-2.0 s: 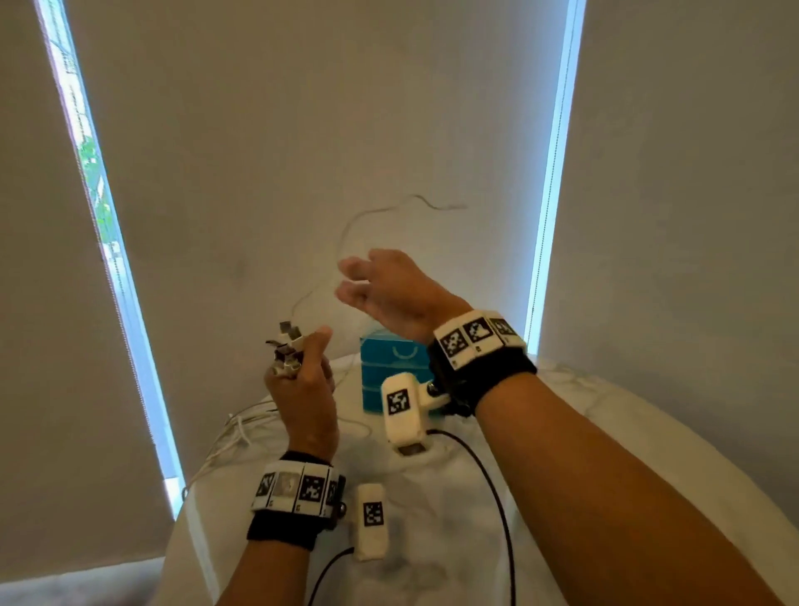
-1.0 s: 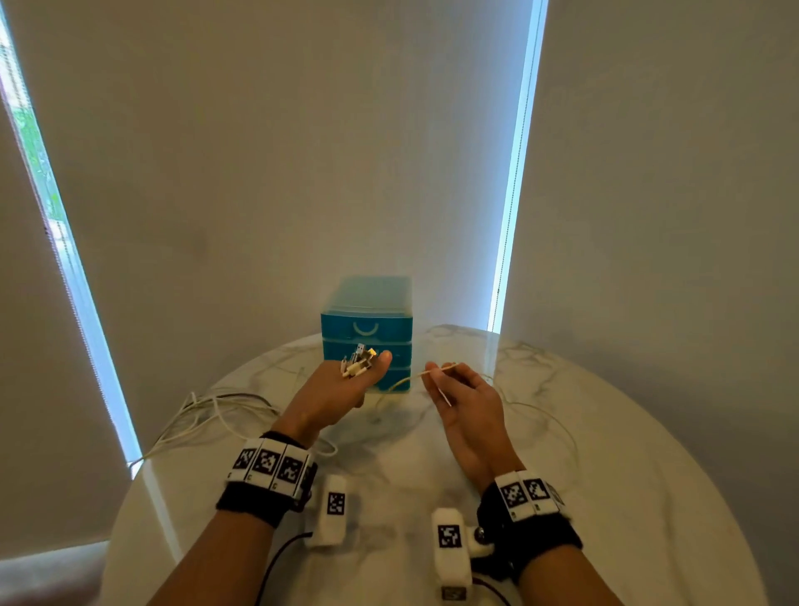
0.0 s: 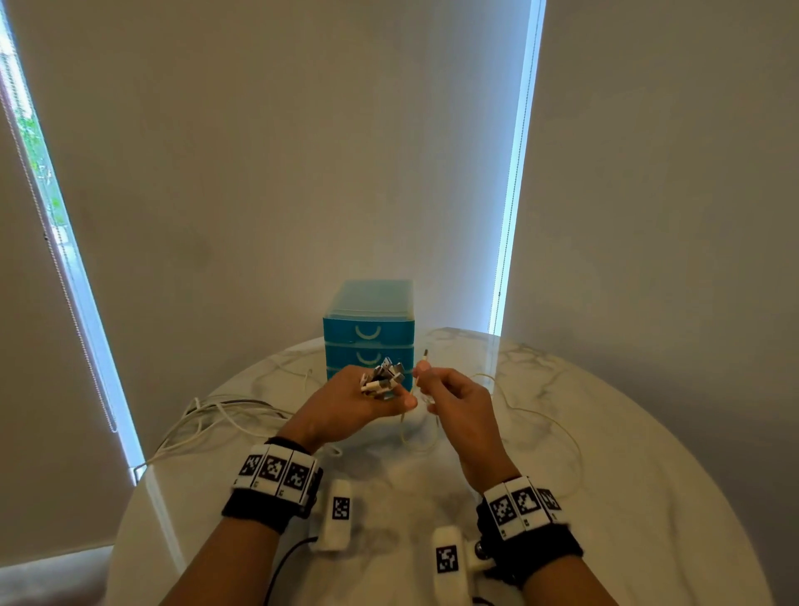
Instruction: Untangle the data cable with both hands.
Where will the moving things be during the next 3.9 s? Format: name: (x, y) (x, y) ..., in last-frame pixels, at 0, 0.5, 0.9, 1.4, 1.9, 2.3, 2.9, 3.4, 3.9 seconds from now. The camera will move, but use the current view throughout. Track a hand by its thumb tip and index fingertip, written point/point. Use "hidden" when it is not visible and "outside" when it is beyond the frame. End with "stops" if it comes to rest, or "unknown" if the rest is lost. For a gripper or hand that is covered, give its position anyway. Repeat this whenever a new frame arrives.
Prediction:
bunch of white and black data cables: (381, 380) (348, 359) (365, 359) (313, 345) (317, 372) (325, 397) (323, 351) (341, 357) (373, 386)
left hand: (410, 400)/(409, 402) (309, 316)/(376, 355) (381, 340)/(387, 378) (309, 317)/(319, 339) (319, 321)/(331, 343) (323, 317)/(324, 348) (361, 339)/(358, 354) (358, 333)/(375, 359) (405, 399)/(395, 428)
right hand: (429, 362)/(418, 370) (403, 377)/(397, 369) (388, 381)/(389, 382) (419, 398)/(425, 381) (413, 378)/(401, 394) (393, 387)/(374, 428) (434, 384)/(431, 369) (408, 395)/(393, 412) (453, 357)/(448, 367)

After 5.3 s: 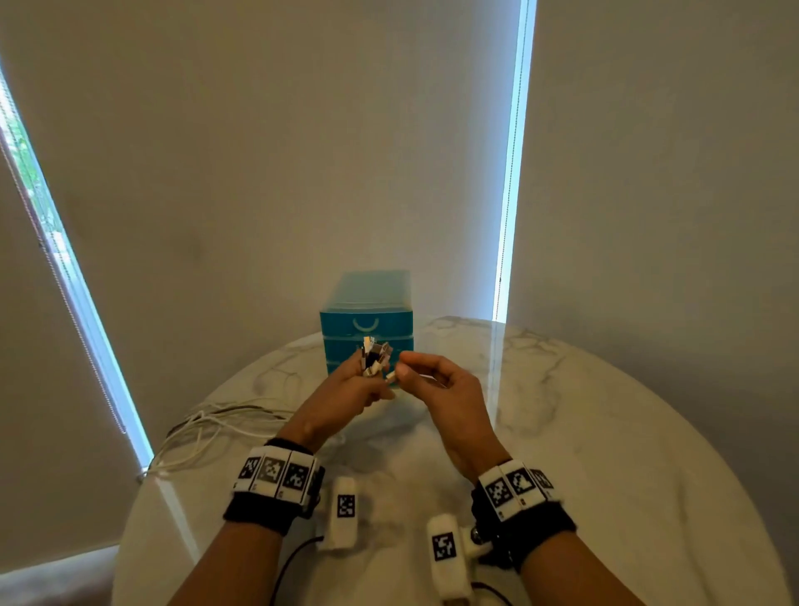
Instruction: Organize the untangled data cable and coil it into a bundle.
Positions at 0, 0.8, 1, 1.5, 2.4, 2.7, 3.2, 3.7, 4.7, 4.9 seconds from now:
bunch of white and black data cables: (375, 362) (385, 355) (403, 372) (409, 374) (418, 375) (409, 412) (404, 426) (396, 449) (442, 405) (448, 394)
left hand: (389, 389)/(397, 362) (421, 350)/(417, 368) (436, 360)/(422, 381) (446, 384)/(447, 402) (444, 311)/(452, 362) (455, 377)/(449, 364) (440, 375)/(467, 364) (472, 357)/(464, 383) (447, 395)/(421, 432) (437, 382)/(414, 416)
right hand: (405, 371)/(406, 354) (352, 432)/(347, 390) (357, 411)/(353, 417) (372, 397)/(369, 423) (393, 377)/(387, 411) (408, 387)/(403, 404) (400, 395)/(417, 405) (410, 392)/(403, 400) (469, 354)/(478, 389) (469, 339)/(449, 356)

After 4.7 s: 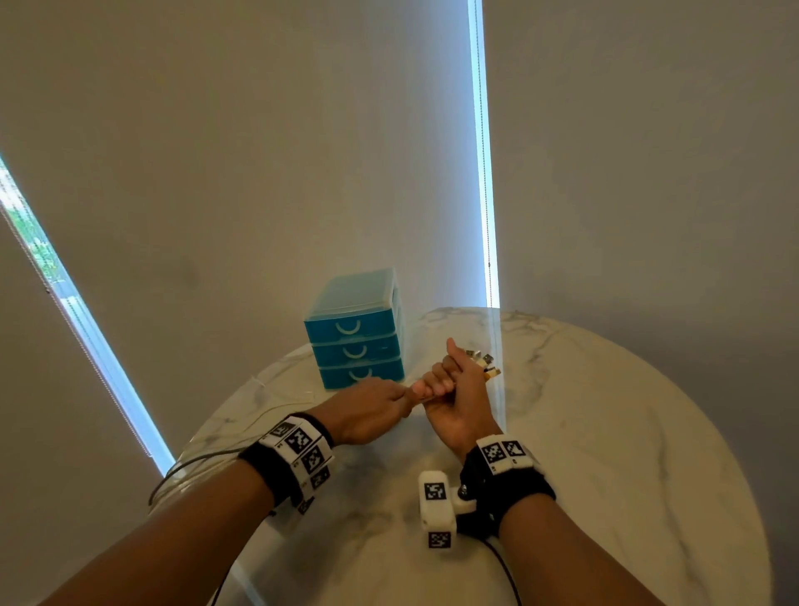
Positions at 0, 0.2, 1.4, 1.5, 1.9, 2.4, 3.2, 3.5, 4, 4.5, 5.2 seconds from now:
bunch of white and black data cables: (421, 395) (426, 384) (402, 387) (390, 386) (385, 378) (399, 446) (373, 433) (372, 432) (368, 416) (398, 412) (367, 411)
left hand: (424, 385)/(404, 424) (413, 374)/(398, 409) (404, 367)/(399, 411) (379, 356)/(370, 405) (356, 363)/(327, 391) (369, 422)/(342, 437) (369, 413)/(350, 450) (329, 418)/(305, 452) (338, 397)/(332, 418) (385, 421)/(368, 449) (359, 419)/(355, 436)
right hand: (444, 343)/(453, 375) (437, 329)/(423, 348) (409, 344)/(417, 388) (415, 345)/(432, 385) (447, 339)/(467, 381) (430, 419)/(467, 422) (372, 430)/(392, 434) (413, 419)/(433, 422) (411, 404)/(429, 414) (418, 401)/(429, 410) (389, 399)/(398, 402)

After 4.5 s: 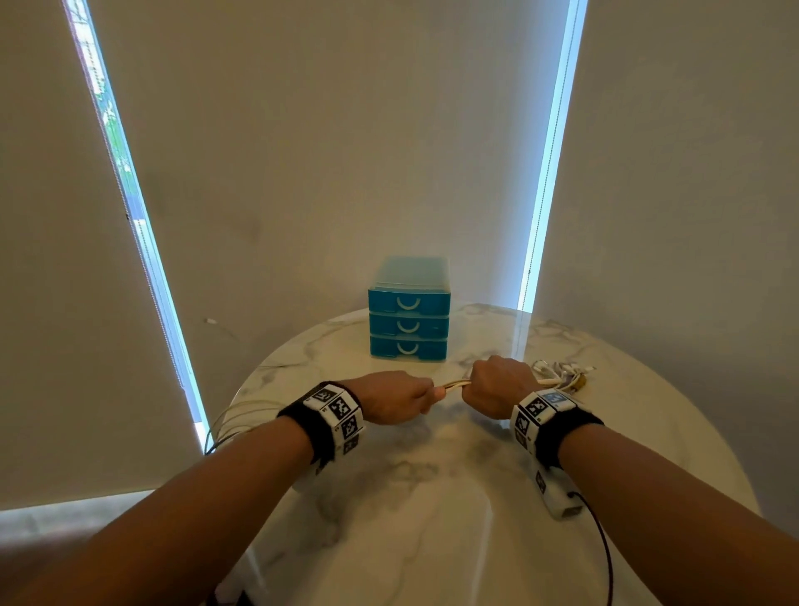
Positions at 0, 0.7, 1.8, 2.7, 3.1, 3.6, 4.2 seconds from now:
bunch of white and black data cables: (452, 385) (425, 379) (405, 393) (361, 360) (344, 354) (348, 362) (371, 354)
left hand: (444, 389)/(422, 411) (423, 383)/(412, 398) (398, 371)/(355, 399) (293, 339)/(265, 402) (271, 347)/(251, 347) (257, 374)/(268, 338) (327, 378)/(289, 391)
right hand: (469, 380)/(478, 389) (443, 373)/(449, 376) (420, 420)/(423, 372) (415, 337)/(423, 351) (418, 315)/(441, 347) (415, 316)/(436, 353) (426, 323)/(460, 356)

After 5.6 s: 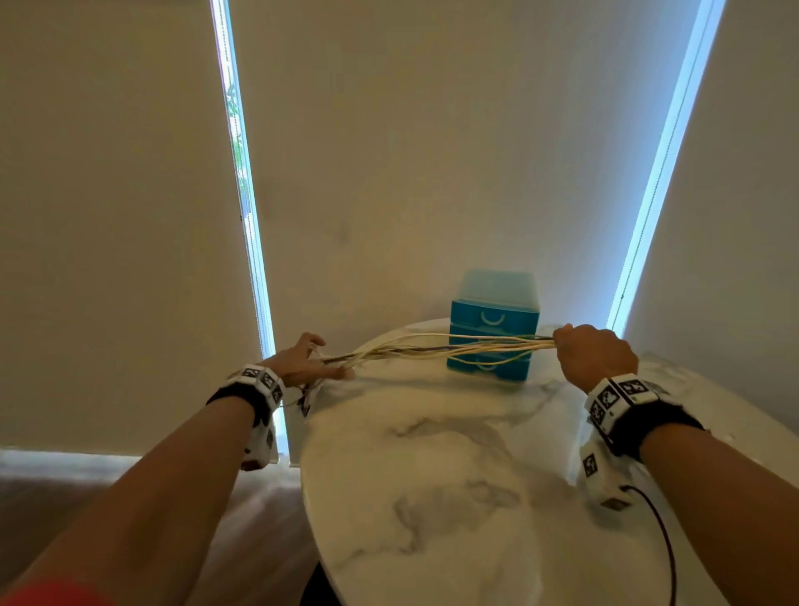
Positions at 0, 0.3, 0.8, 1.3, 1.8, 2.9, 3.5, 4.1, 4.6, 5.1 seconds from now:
bunch of white and black data cables: (443, 350) (435, 356) (440, 358) (445, 375) (470, 356) (430, 383) (453, 375) (480, 336) (486, 344) (519, 359)
left hand: (350, 372)/(325, 347) (289, 328)/(289, 322) (260, 344)/(262, 361) (243, 353)/(250, 345) (409, 310)/(389, 291) (301, 456)/(299, 400) (468, 313)/(473, 334) (427, 297)/(413, 308) (376, 287)/(359, 305) (460, 298)/(442, 294)
right hand: (570, 336)/(570, 351) (557, 356)/(553, 362) (563, 350)/(562, 357) (564, 351)/(564, 362) (542, 315)/(549, 353) (492, 353)/(504, 383) (495, 359)/(500, 369) (516, 342)/(527, 379) (615, 370)/(619, 391) (577, 389)/(590, 399)

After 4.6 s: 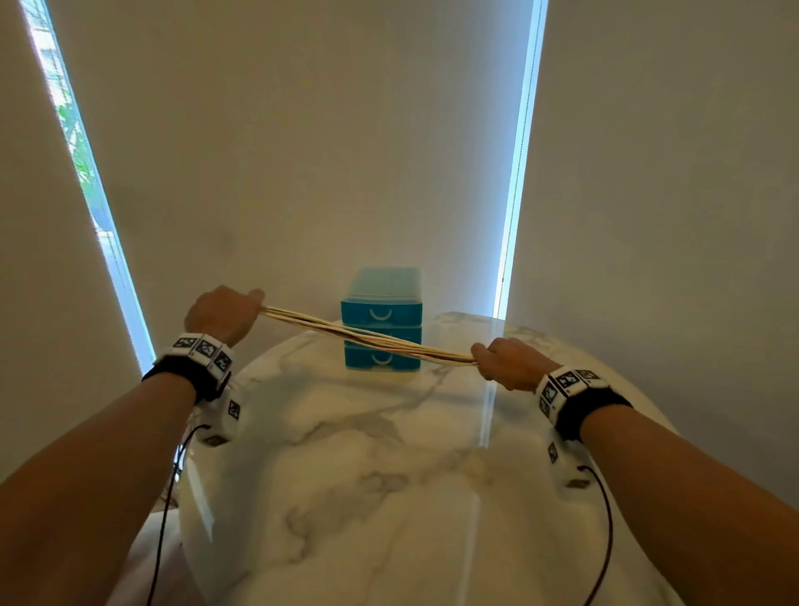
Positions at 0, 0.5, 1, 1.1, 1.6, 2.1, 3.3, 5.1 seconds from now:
bunch of white and black data cables: (372, 340) (401, 350) (440, 354) (439, 350) (427, 356) (449, 339) (438, 372) (479, 365)
left hand: (256, 296)/(241, 317) (340, 298)/(327, 297) (436, 326)/(415, 370) (434, 320)/(418, 359) (432, 325)/(415, 361) (434, 331)/(437, 365) (479, 343)/(490, 340) (503, 376)/(520, 354)
right hand: (483, 348)/(487, 367) (454, 370)/(462, 378) (450, 343)/(449, 367) (450, 337)/(436, 358) (433, 341)/(421, 361) (494, 333)/(461, 327) (444, 354)/(446, 371) (436, 366)/(430, 364)

